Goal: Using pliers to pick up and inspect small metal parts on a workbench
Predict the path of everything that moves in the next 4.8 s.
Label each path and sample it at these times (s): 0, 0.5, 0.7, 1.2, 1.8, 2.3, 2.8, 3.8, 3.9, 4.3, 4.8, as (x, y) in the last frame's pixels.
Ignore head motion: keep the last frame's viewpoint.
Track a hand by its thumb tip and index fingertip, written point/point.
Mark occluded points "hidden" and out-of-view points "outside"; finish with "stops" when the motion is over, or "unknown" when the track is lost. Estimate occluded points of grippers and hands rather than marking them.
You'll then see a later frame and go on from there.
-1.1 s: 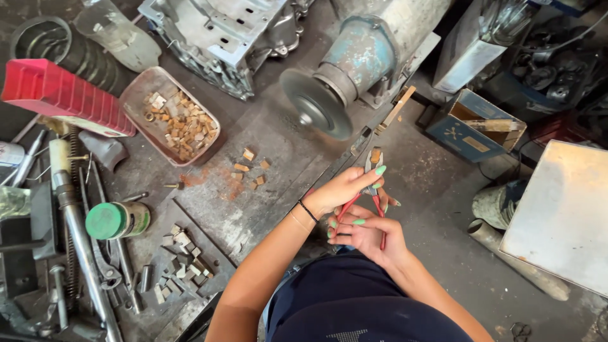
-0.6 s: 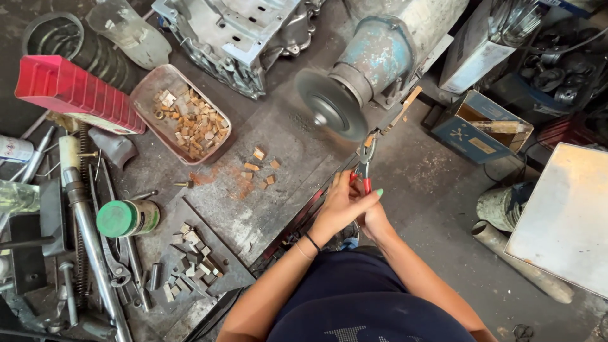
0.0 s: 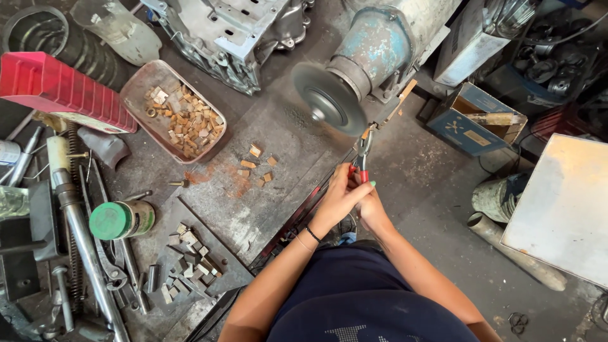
red-handled pliers: (362, 161) (361, 165) (361, 160) (360, 165) (360, 167) (363, 170) (362, 167) (401, 223) (401, 224) (403, 226) (397, 227)
small rusty metal block: (366, 134) (369, 138) (371, 132) (364, 139) (362, 142) (365, 144) (366, 142) (405, 200) (405, 201) (406, 207) (397, 204)
left hand: (374, 186)/(359, 169) (373, 191)/(352, 173) (372, 186)/(351, 170) (370, 184)/(365, 173) (368, 187)/(370, 177) (371, 192)/(370, 180) (378, 185)/(357, 175) (406, 213)/(412, 187) (403, 211)/(412, 189) (399, 201)/(411, 197) (392, 200)/(402, 200)
right hand: (382, 206)/(373, 193) (385, 215)/(377, 207) (384, 208)/(375, 203) (352, 188)/(346, 191) (355, 192)/(353, 192) (356, 192)/(355, 191) (352, 192)/(342, 190) (393, 264)/(371, 243) (390, 256)/(373, 237) (397, 256)/(379, 235) (388, 247)/(373, 238)

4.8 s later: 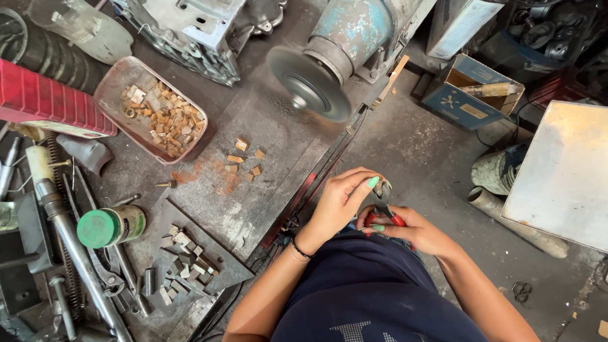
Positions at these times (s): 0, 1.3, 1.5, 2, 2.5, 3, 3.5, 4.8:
red-handled pliers: (382, 207) (381, 215) (384, 218) (367, 165) (364, 154) (365, 150) (365, 146) (349, 146)
small rusty metal block: (381, 184) (374, 198) (372, 202) (353, 141) (346, 129) (347, 123) (350, 119) (352, 114)
left hand: (373, 180)/(384, 179) (392, 227)/(400, 204) (390, 225)/(391, 220) (399, 176)/(393, 168) (387, 155)/(378, 158) (389, 155)/(383, 153) (390, 153)/(385, 151) (360, 162)/(353, 163)
right hand: (375, 228)/(359, 220) (375, 225)/(377, 231) (361, 248)/(356, 208) (368, 195)/(374, 165) (365, 182)/(378, 164) (366, 175)/(380, 160) (365, 174)/(380, 156) (338, 186)/(334, 188)

